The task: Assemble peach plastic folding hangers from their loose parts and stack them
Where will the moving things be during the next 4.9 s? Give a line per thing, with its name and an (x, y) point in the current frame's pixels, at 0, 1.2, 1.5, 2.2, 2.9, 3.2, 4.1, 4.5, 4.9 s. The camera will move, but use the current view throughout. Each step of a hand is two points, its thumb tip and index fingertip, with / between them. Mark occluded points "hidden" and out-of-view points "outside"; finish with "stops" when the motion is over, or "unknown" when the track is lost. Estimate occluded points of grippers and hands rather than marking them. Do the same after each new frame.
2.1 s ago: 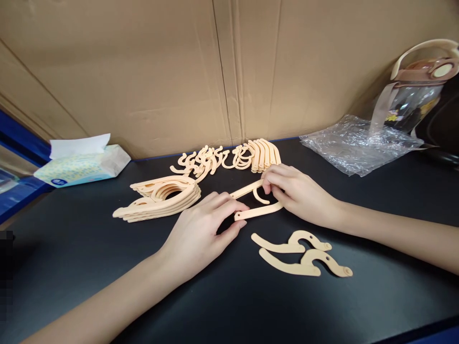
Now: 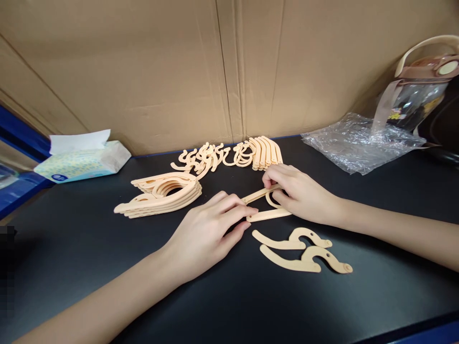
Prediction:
peach folding hanger body with hook: (268, 203) (269, 203) (268, 203) (263, 203) (264, 194) (266, 192) (269, 194) (269, 193) (271, 186)
peach curved hanger end piece: (293, 240) (269, 246) (270, 251) (269, 243) (261, 236) (252, 219) (238, 218) (240, 217) (243, 216)
left hand: (247, 222)/(259, 214) (269, 257)/(270, 241) (271, 267)/(269, 243) (264, 254)/(268, 249) (242, 232)/(261, 226) (246, 218)/(246, 214) (253, 220)/(235, 225) (253, 220)/(234, 227) (252, 221)/(235, 230)
right hand: (278, 188)/(273, 192) (271, 190)/(267, 192) (269, 190)/(264, 191) (261, 216)/(262, 215) (263, 224)/(269, 224) (262, 221)/(266, 220) (261, 219)/(255, 214) stops

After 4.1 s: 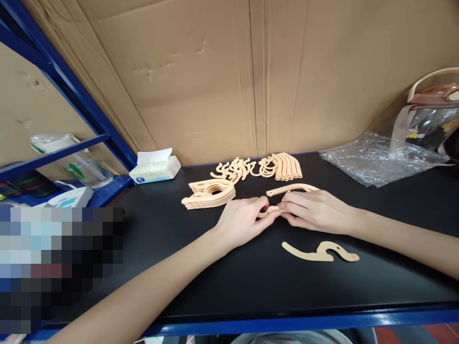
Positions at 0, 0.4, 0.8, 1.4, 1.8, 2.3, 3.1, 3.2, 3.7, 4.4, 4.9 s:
left hand: (278, 212)/(264, 216) (278, 212)/(264, 218) (277, 213)/(265, 219) (283, 216)/(265, 217) (279, 217)/(265, 217) (282, 219)/(265, 221) (279, 217)/(262, 222) (277, 218)/(262, 222) (281, 219)/(262, 224) (275, 218)/(262, 222) (276, 221)/(264, 225)
right hand: (284, 212)/(280, 210) (285, 211)/(281, 209) (285, 211)/(282, 210) (287, 209)/(285, 211) (286, 214)/(283, 213) (287, 217)/(287, 218) (288, 214)/(281, 212) (287, 214)/(281, 212) (288, 218)/(281, 213) (287, 217)/(282, 214) (285, 221)/(286, 217)

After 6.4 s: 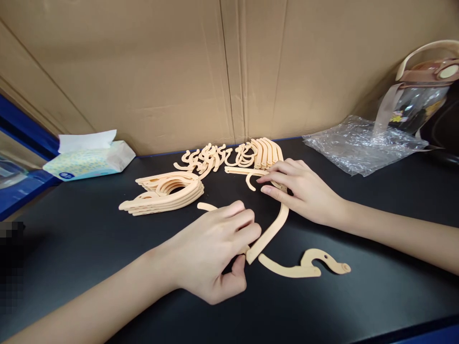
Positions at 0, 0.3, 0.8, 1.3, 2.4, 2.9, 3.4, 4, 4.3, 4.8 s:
peach folding hanger body with hook: (269, 199) (269, 198) (266, 196) (262, 190) (252, 197) (255, 202) (250, 207) (241, 212) (240, 216) (238, 214)
peach curved hanger end piece: (212, 209) (227, 195) (243, 206) (240, 219) (240, 201) (241, 207) (245, 192) (251, 196) (248, 203) (246, 202)
left hand: (236, 257)/(241, 261) (237, 243)/(248, 248) (248, 212)/(239, 202) (254, 226)/(248, 216) (238, 209)/(224, 223) (244, 211)/(242, 201) (242, 208)/(245, 200) (234, 205)/(239, 208) (227, 205)/(235, 208) (224, 202)/(230, 207)
right hand: (263, 189)/(258, 185) (263, 188)/(260, 184) (265, 186)/(260, 178) (265, 186)/(258, 180) (263, 197)/(259, 198) (263, 217)/(253, 206) (264, 232)/(257, 218) (267, 206)/(260, 207) (265, 233)/(260, 224) (278, 278)/(298, 253)

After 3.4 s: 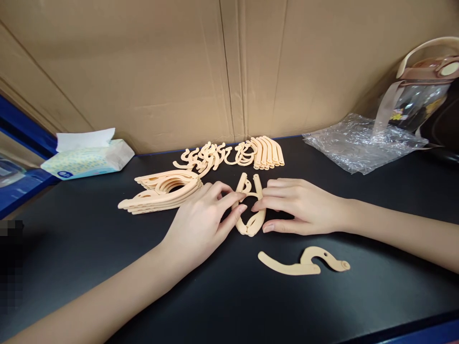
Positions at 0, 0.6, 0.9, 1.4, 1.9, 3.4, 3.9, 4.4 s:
peach folding hanger body with hook: (250, 205) (240, 210) (240, 214) (237, 213) (235, 211) (242, 202) stops
peach curved hanger end piece: (245, 190) (250, 194) (248, 202) (246, 201) (242, 199) (242, 186) (240, 185) (243, 187)
peach curved hanger end piece: (306, 263) (306, 263) (306, 263) (301, 264) (282, 199) (276, 190) (275, 192) (277, 195)
left hand: (241, 206)/(245, 198) (233, 204)/(238, 207) (226, 203)/(234, 206) (223, 200)/(230, 205) (218, 199)/(226, 209) (249, 215)/(242, 222) (247, 212)/(240, 220) (249, 215)/(240, 224)
right hand: (263, 230)/(257, 216) (266, 204)/(260, 205) (265, 231)/(260, 222) (278, 276)/(297, 251) (289, 202)/(295, 215) (275, 194)/(280, 193) (269, 196)/(278, 203) (265, 207)/(283, 207)

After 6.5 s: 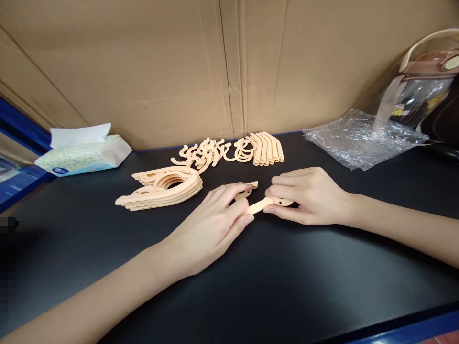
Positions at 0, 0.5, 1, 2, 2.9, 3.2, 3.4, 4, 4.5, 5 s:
peach folding hanger body with hook: (248, 203) (237, 205) (230, 204) (236, 194) (241, 199) (241, 199) (255, 216) (271, 218) (274, 218) (265, 218)
peach curved hanger end piece: (245, 192) (242, 192) (233, 176) (233, 166) (244, 177) (244, 179) (248, 196) (253, 200) (246, 212) (242, 224)
peach curved hanger end piece: (283, 201) (271, 178) (270, 196) (255, 212) (256, 198) (256, 197) (268, 206) (278, 202) (274, 201) (248, 204)
left hand: (249, 217)/(252, 218) (230, 198)/(243, 194) (228, 187)/(228, 172) (231, 182)/(228, 173) (238, 188)/(238, 179) (234, 182)/(239, 182) (228, 188)/(241, 198) (244, 217)/(256, 212) (258, 233)/(260, 205) (263, 246)/(250, 190)
right hand: (267, 208)/(276, 205) (273, 188)/(263, 185) (273, 219)/(264, 209) (272, 213)/(259, 212) (266, 202)/(262, 190) (264, 201)/(261, 191) (266, 193)/(263, 191) (268, 190)/(269, 192) (265, 198)/(262, 197) (264, 205)/(264, 194)

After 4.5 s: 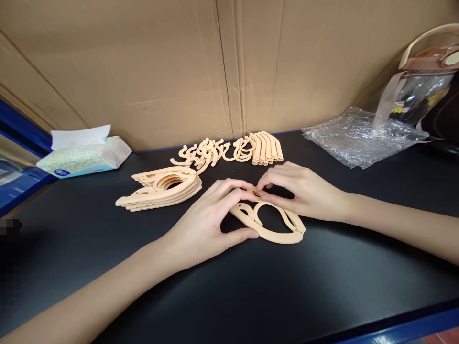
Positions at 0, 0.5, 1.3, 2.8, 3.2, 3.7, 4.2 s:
peach folding hanger body with hook: (273, 217) (264, 217) (250, 196) (159, 162) (162, 176) stops
peach curved hanger end piece: (245, 211) (241, 224) (231, 210) hidden hidden hidden hidden
peach curved hanger end piece: (273, 200) (247, 204) (238, 182) hidden hidden hidden hidden
left hand: (257, 232)/(259, 205) (262, 245)/(249, 189) (252, 224)/(241, 169) (171, 175)/(171, 145) (165, 184)/(175, 163) (166, 186)/(176, 164) (164, 191)/(169, 161)
right hand: (264, 197)/(261, 196) (263, 204)/(263, 193) (264, 193)/(277, 200) (267, 180)/(258, 195) (263, 188)/(259, 198) (262, 191)/(261, 200) (263, 192)/(261, 201)

